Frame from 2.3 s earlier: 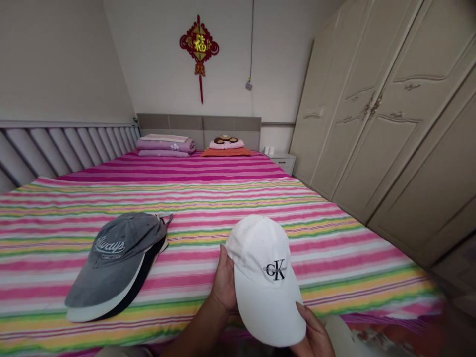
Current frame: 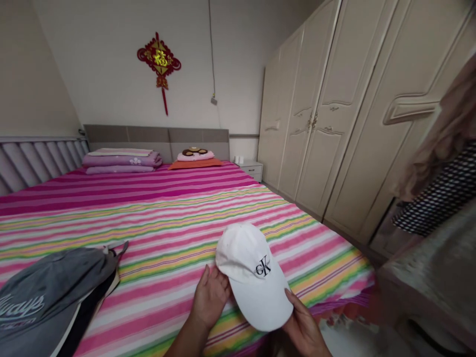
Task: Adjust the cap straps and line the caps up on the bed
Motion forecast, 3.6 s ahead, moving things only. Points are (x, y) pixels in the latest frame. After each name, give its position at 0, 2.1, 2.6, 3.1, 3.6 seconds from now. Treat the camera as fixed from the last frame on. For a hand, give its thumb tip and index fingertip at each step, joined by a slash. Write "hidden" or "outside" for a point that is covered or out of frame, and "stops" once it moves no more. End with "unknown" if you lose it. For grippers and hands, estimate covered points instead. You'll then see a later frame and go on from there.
white CK baseball cap: (253, 273) (272, 235) stops
left hand: (213, 264)/(224, 259) (211, 297)/(222, 292) stops
right hand: (284, 288)/(280, 281) (291, 243)/(291, 247) (286, 258)/(296, 252) (288, 258)/(296, 257) (286, 257)/(295, 259)

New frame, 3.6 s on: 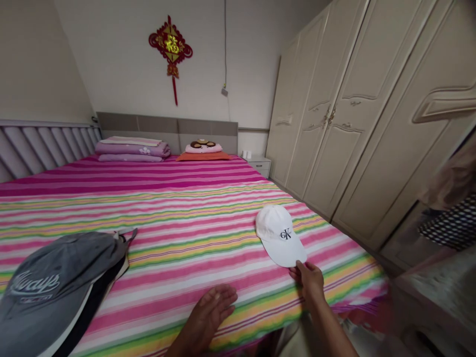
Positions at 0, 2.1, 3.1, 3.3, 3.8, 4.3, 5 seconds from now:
white CK baseball cap: (280, 235) (274, 244) stops
grey Always baseball cap: (57, 285) outside outside outside outside hidden hidden
left hand: (218, 294)/(227, 288) outside outside/(176, 350) (161, 327)/(182, 325) (158, 311)/(186, 287) (166, 318)/(179, 308) (175, 334)/(185, 324)
right hand: (294, 257)/(304, 260) (243, 306)/(238, 304) (226, 265)/(211, 270) (228, 271)/(213, 275) (231, 283)/(225, 287) (248, 310)/(240, 312) (248, 313)/(231, 309)

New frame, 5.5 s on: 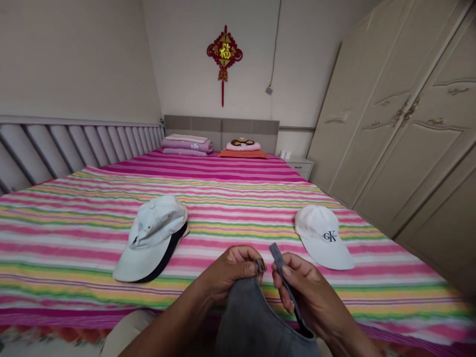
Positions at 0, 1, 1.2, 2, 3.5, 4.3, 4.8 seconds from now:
grey Always baseball cap: (260, 325) (259, 325) (260, 325) (260, 327) (259, 330) (257, 335) (257, 336)
left hand: (259, 267)/(261, 266) (258, 266)/(257, 262) (257, 268)/(255, 263) (258, 272)/(256, 265) (256, 276)/(256, 272) (257, 277)/(256, 271) (258, 284)/(259, 281)
right hand: (281, 263)/(277, 270) (268, 267)/(269, 276) (267, 268)/(269, 275) (267, 271)/(265, 273) (267, 274)/(271, 282) (265, 273)/(268, 278) (265, 276)/(268, 277)

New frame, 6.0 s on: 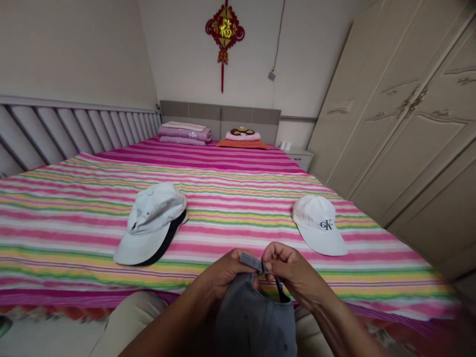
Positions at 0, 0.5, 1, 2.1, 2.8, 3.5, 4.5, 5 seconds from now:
grey Always baseball cap: (255, 318) (255, 314) (258, 314) (259, 319) (263, 318) (262, 319) (265, 323) (258, 321)
left hand: (259, 270)/(257, 269) (260, 272)/(258, 270) (262, 270)/(260, 271) (254, 279)/(261, 277) (261, 272)/(258, 274) (263, 271)/(255, 273) (267, 279)/(260, 278) (263, 265)/(258, 267)
right hand: (264, 263)/(268, 260) (264, 265)/(270, 261) (256, 260)/(256, 263) (272, 253)/(272, 259) (265, 261)/(269, 259) (266, 264)/(275, 258) (266, 274)/(273, 270) (267, 270)/(258, 262)

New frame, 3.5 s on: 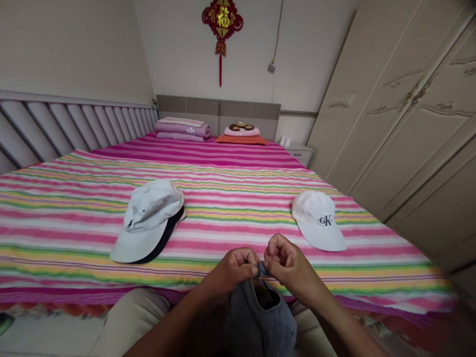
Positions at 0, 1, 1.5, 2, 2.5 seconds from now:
left hand: (261, 269)/(252, 271) (264, 278)/(257, 277) (260, 263)/(255, 265) (262, 265)/(257, 265) (260, 266)/(263, 272)
right hand: (263, 262)/(273, 256) (263, 273)/(271, 268) (265, 269)/(256, 260) (259, 275)/(250, 275) (285, 261)/(274, 254)

